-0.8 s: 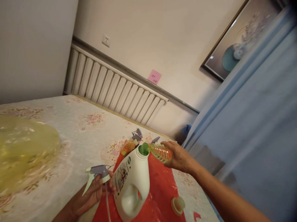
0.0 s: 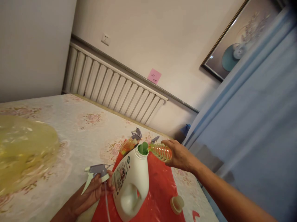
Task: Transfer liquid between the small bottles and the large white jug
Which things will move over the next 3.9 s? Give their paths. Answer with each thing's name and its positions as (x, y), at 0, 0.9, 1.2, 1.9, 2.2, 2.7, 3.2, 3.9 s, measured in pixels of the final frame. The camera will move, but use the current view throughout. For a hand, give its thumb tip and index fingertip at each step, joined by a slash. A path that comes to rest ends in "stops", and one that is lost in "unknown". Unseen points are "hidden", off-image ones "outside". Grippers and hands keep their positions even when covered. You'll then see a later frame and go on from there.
right hand: (168, 162)/(160, 143) (169, 161)/(160, 142) (170, 160)/(160, 141) (171, 157)/(160, 140) (171, 156)/(160, 140) (171, 155)/(160, 139) (171, 154)/(159, 137) (173, 151)/(160, 137)

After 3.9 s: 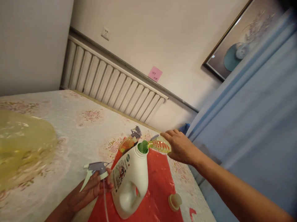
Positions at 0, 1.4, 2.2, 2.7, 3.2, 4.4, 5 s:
yellow ribbed clear bottle: (160, 146) (159, 143) (159, 143) (165, 162) (163, 209) outside outside
grey and pale green spray head: (97, 168) (97, 168) (97, 168) (96, 173) (146, 158) (175, 195) (177, 188)
left hand: (103, 176)/(109, 169) (102, 176)/(108, 168) (102, 176)/(108, 170) (106, 180)/(110, 179) (159, 168)/(155, 162) (188, 213)/(184, 197) (188, 206)/(183, 189)
right hand: (173, 150)/(160, 136) (170, 146)/(157, 134) (170, 147)/(158, 135) (164, 173)/(161, 152) outside/(161, 192) outside/(169, 212) outside/(167, 209)

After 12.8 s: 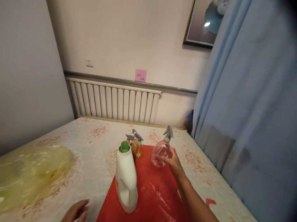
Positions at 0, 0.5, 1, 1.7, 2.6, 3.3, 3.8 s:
pink clear bottle: (161, 154) outside outside outside outside outside outside
grey and pale green spray head: (168, 133) (150, 182) (144, 185) (137, 204) (142, 211) (134, 181) (92, 155)
right hand: (161, 155)/(163, 144) outside/(145, 207) outside/(137, 212) outside outside outside/(129, 212) outside/(139, 197)

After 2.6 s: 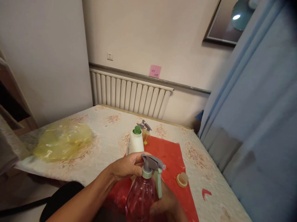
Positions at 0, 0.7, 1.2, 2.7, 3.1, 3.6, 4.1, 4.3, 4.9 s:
pink clear bottle: (142, 199) (143, 193) (148, 184) (148, 131) (147, 130) (147, 130) stops
grey and pale green spray head: (152, 165) (149, 145) (119, 125) (113, 144) stops
left hand: (146, 177)/(154, 165) (147, 156)/(152, 149) (121, 131)/(126, 130) (113, 148)/(117, 145) stops
right hand: (150, 218)/(139, 179) (145, 214)/(140, 170) (147, 202)/(147, 165) (151, 137)/(146, 124) (151, 136)/(145, 124) (151, 135)/(145, 123) (152, 134)/(145, 123) (152, 133)/(145, 122) (152, 131)/(144, 121)

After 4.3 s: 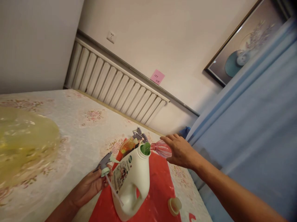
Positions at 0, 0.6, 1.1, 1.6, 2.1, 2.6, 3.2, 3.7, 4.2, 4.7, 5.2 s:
pink clear bottle: (162, 149) (162, 148) (161, 147) (161, 146) (160, 145) (159, 144) (160, 148) (162, 185) (165, 213) outside outside
grey and pale green spray head: (105, 162) (105, 162) (105, 162) (106, 162) (105, 162) (105, 162) (103, 163) (117, 157) (150, 168) (173, 199) (170, 192)
left hand: (103, 169)/(109, 166) (104, 169)/(110, 166) (103, 170)/(109, 167) (104, 170)/(110, 166) (104, 170)/(110, 166) (104, 170)/(110, 166) (102, 171)/(109, 166) (122, 169)/(123, 162) (157, 182)/(154, 170) (176, 214)/(175, 195) (173, 206)/(170, 190)
right hand: (169, 156)/(160, 139) (170, 154)/(160, 138) (171, 153)/(160, 138) (171, 151)/(159, 137) (169, 149)/(157, 137) (168, 147)/(157, 136) (167, 155)/(158, 138) (163, 200)/(162, 171) outside/(164, 194) outside/(167, 198) outside/(165, 199)

